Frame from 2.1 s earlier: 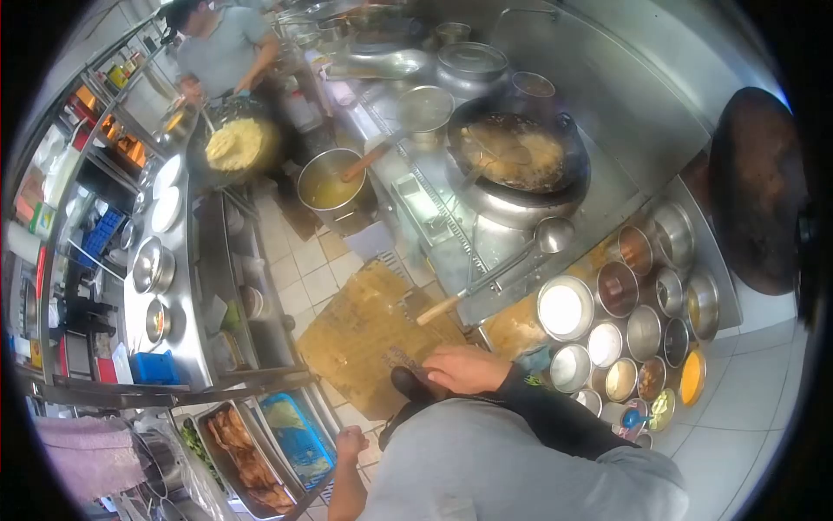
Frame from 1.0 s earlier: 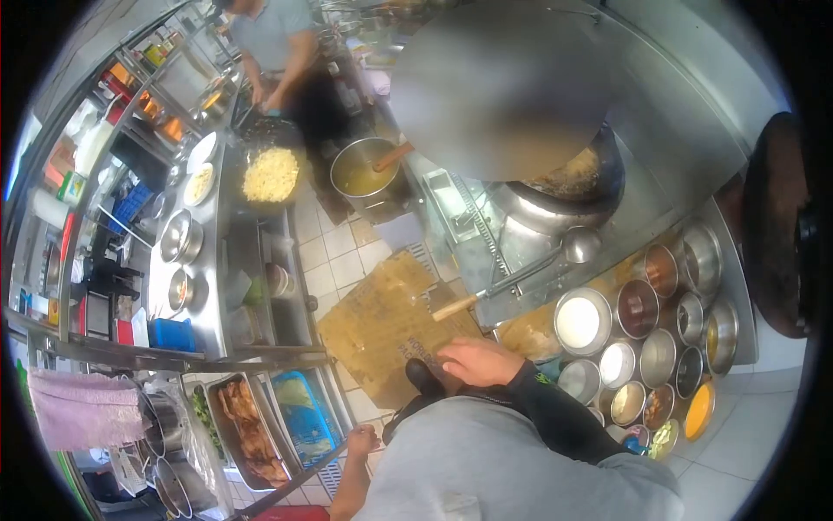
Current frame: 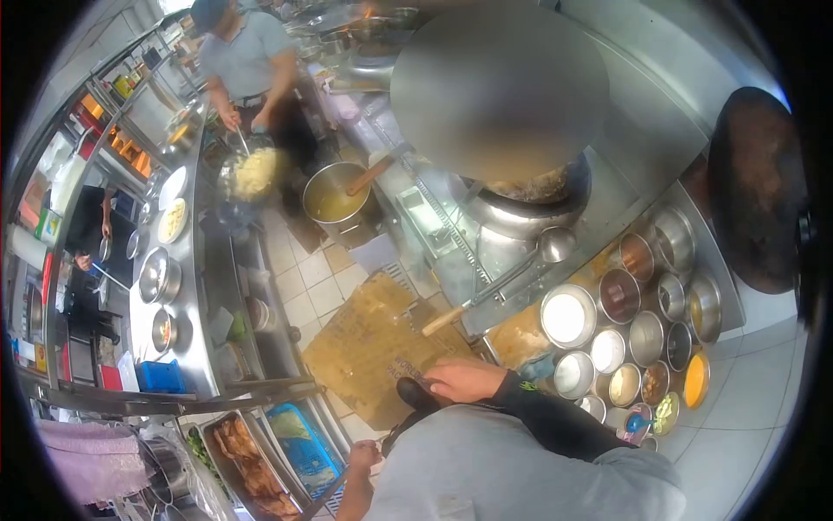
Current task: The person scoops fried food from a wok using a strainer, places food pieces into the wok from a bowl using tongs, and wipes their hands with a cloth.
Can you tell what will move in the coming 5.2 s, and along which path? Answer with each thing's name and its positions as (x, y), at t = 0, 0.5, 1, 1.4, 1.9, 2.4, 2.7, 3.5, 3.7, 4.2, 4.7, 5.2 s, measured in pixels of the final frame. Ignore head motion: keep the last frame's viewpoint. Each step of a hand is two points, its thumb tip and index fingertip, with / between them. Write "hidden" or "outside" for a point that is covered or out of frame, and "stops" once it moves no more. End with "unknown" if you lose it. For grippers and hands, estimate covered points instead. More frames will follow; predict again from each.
wire skimmer strainer with flat metal shank: (496, 162) (496, 162) (496, 162) (496, 162) (496, 162) (496, 162) (496, 162) (493, 164) (497, 160) (509, 167) (512, 170) (515, 173)
left hand: (374, 443)/(376, 443) (367, 440)/(371, 439) (367, 446)/(371, 444) (361, 443)/(364, 441) (358, 433)/(356, 437) (353, 431)/(350, 434) (355, 429)/(354, 433) (348, 450)/(351, 451) (354, 438)/(356, 441) (356, 423)/(358, 428) (368, 438)/(367, 446) (365, 433)/(364, 438)
right hand: (436, 388)/(429, 378) (429, 393)/(427, 387) (422, 393)/(420, 387) (416, 388)/(419, 384) (409, 370)/(404, 369) (409, 371)/(415, 376) (418, 358)/(417, 360) (480, 202)/(478, 204) (492, 213)/(489, 215) (510, 228)/(505, 235) (501, 228)/(498, 235) (510, 236)/(508, 239)

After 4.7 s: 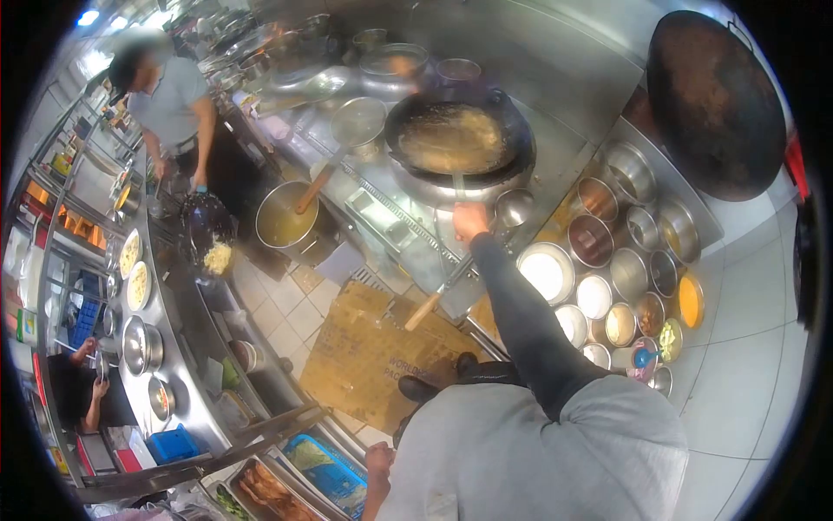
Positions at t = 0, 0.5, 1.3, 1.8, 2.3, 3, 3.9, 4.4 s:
wire skimmer strainer with flat metal shank: (452, 146) (457, 149) (453, 151) (465, 134) (485, 128) (472, 134) (493, 132) (495, 132)
right hand: (454, 206)/(453, 213) (466, 211)/(464, 214) (465, 227)/(475, 209) (488, 204)/(491, 194) (511, 197)/(510, 199) (516, 187)/(510, 191) (520, 198)/(514, 195) (524, 203)/(518, 198)

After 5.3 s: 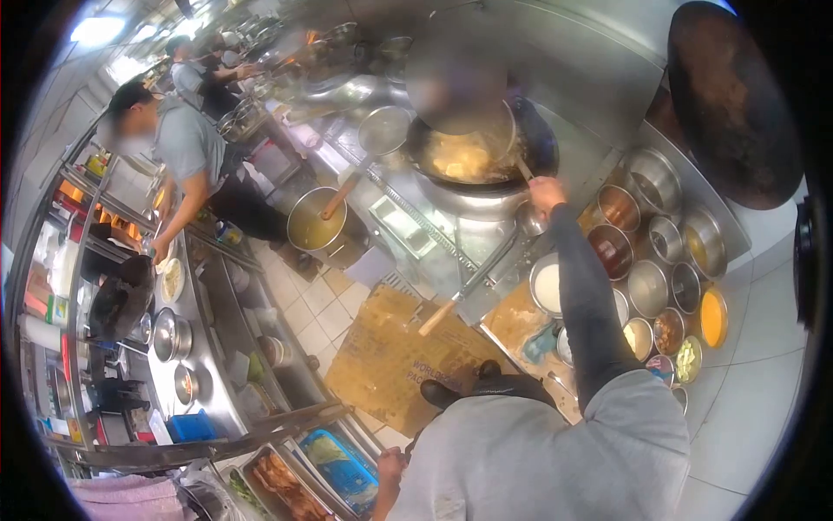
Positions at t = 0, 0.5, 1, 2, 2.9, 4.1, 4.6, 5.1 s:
wire skimmer strainer with flat metal shank: (484, 137) (471, 145) (479, 154) (454, 132) (433, 119) (424, 110) (392, 115) (400, 122)
fine mesh strainer with brown wooden handle: (384, 132) (384, 132) (384, 132) (384, 132) (375, 116) (368, 121) (366, 120) (362, 124)
left hand: (395, 446)/(401, 451) (395, 446)/(399, 455) (376, 445)/(376, 453) (305, 239)/(310, 241) (311, 182)/(315, 179) (307, 189)/(313, 185) stops
right hand: (532, 183)/(531, 190) (516, 197)/(516, 201) (518, 199)/(514, 199) (466, 196)/(474, 184) (422, 183)/(439, 177) (414, 192)/(426, 180) (363, 189)/(380, 176) (368, 189)/(387, 178)

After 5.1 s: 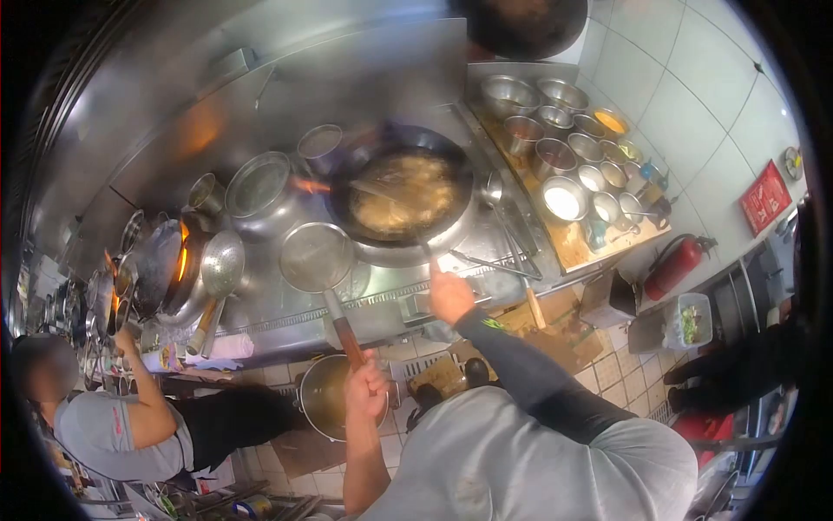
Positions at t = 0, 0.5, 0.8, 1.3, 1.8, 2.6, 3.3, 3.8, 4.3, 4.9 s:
wire skimmer strainer with flat metal shank: (392, 203) (388, 208) (391, 206) (392, 205) (402, 205) (402, 207) (412, 201) (409, 208) (411, 199) (413, 194)
left hand: (373, 364)/(370, 354) (376, 360)/(378, 352) (395, 365)/(396, 360) (398, 384)/(402, 384) (398, 420)/(398, 425) (402, 435)/(400, 437) (402, 429)/(400, 431) stops
right hand: (438, 286)/(438, 259) (424, 314)/(429, 278) (406, 322)/(415, 285) (395, 317)/(407, 282) (481, 274)/(473, 254) (491, 276)/(476, 253) (500, 268)/(487, 243) (517, 287)/(505, 259) (497, 268)/(485, 245) (492, 266)/(480, 243)

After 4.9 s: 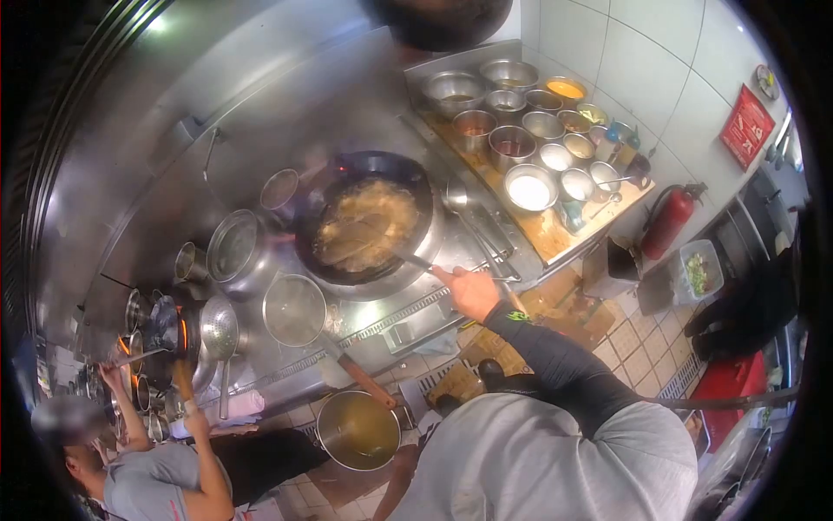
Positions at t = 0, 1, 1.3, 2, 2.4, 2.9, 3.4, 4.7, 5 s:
wire skimmer strainer with flat metal shank: (358, 237) (367, 200) (356, 199) (357, 217) (362, 208) (351, 214) (348, 234) (357, 210) (368, 212)
left hand: (420, 449)/(417, 453) (419, 456)/(417, 458) (420, 451)/(419, 452) (420, 459)/(416, 459) (363, 413)/(376, 409) (355, 377)/(355, 371) (365, 389)/(357, 381) (373, 400)/(365, 390) (373, 400)/(365, 390)
right hand: (455, 289)/(438, 269) (482, 218)/(465, 206) (457, 231)/(438, 221) (476, 247)/(457, 236) (447, 253)/(434, 246) (434, 251)/(427, 253) (442, 255)/(433, 254) (453, 252)/(446, 244) (448, 252)/(445, 247)

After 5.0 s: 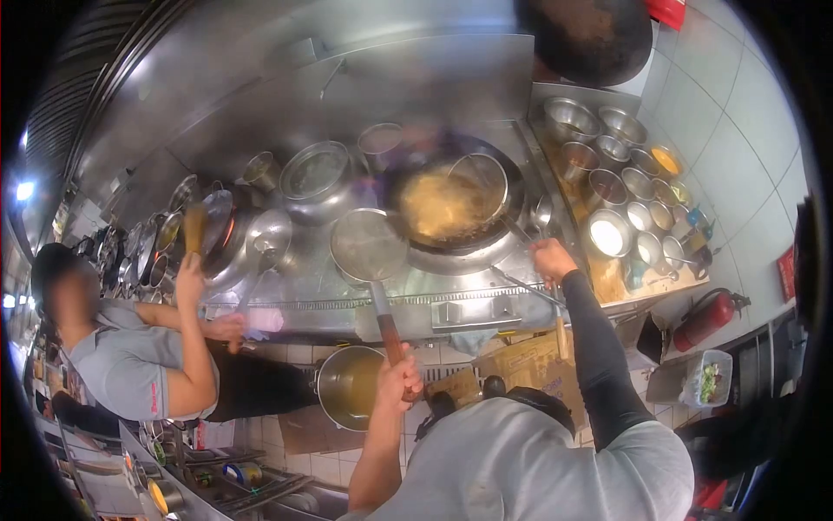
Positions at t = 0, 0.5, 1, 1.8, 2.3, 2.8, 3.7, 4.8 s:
wire skimmer strainer with flat metal shank: (478, 189) (443, 202) (463, 205) (464, 209) (462, 210) (453, 196) (451, 198) (391, 202)
right hand: (534, 253)/(530, 249) (514, 252)/(508, 251) (535, 250)/(530, 249) (543, 257)/(535, 255) (541, 264)/(533, 260) (529, 259)/(523, 252) (524, 266)/(518, 257) (489, 294)/(480, 277)

